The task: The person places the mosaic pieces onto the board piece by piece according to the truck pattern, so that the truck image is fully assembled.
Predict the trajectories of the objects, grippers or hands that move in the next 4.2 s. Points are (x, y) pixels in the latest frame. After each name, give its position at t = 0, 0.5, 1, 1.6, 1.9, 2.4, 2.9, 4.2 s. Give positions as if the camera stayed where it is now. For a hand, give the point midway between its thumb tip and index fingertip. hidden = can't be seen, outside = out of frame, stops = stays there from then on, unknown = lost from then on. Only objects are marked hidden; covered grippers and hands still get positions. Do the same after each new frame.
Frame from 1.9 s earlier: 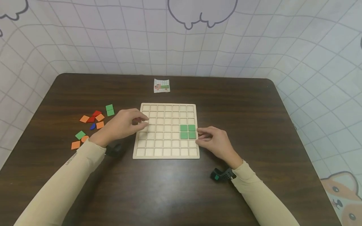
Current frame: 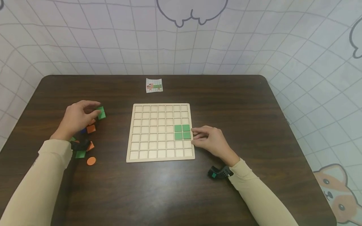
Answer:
green square tile: (101, 109) (100, 110) (101, 110) (101, 109) (100, 108) (98, 108) (99, 109) (128, 114)
left hand: (104, 108) (104, 109) (106, 108) (104, 108) (105, 108) (103, 107) (104, 108) (131, 114)

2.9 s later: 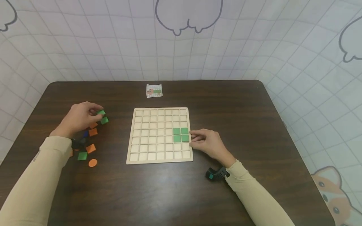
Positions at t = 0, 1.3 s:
green square tile: (101, 113) (128, 117)
left hand: (106, 112) (132, 117)

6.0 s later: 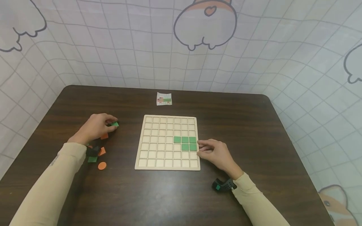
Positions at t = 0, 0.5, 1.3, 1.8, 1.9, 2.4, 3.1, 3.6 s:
green square tile: (115, 125) (124, 123) (155, 133) (170, 139) (172, 141) (178, 146) stops
left hand: (120, 124) (128, 122) (158, 133) (171, 138) (174, 140) (180, 145) stops

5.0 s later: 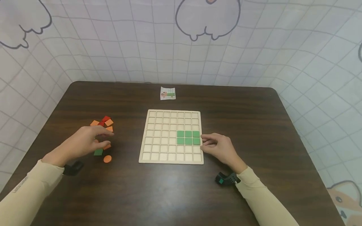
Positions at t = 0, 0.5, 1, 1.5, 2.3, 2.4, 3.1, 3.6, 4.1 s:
green square tile: (98, 152) (100, 151) (99, 153) (99, 150) (128, 136) (133, 134) (162, 129) (172, 132) (174, 133)
left hand: (114, 139) (106, 148) (104, 153) (104, 150) (130, 136) (135, 135) (162, 130) (173, 132) (175, 132)

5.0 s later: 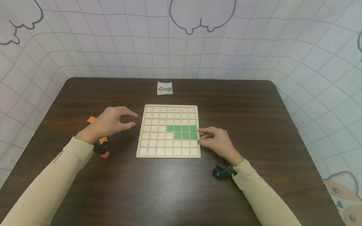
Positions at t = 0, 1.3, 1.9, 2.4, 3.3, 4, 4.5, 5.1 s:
green square tile: (88, 135) (87, 134) (87, 133) (87, 133) (94, 128) (113, 127) (125, 127) (143, 128)
left hand: (137, 121) (91, 133) (92, 134) (93, 132) (99, 128) (116, 128) (128, 128) (145, 129)

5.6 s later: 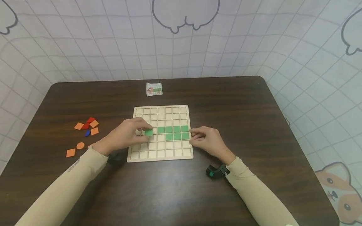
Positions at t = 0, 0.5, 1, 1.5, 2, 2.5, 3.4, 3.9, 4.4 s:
green square tile: (149, 133) (159, 136) stops
left hand: (152, 133) (160, 136) (163, 137) (162, 137) (160, 135) (138, 129) (102, 136) (99, 145) (103, 142)

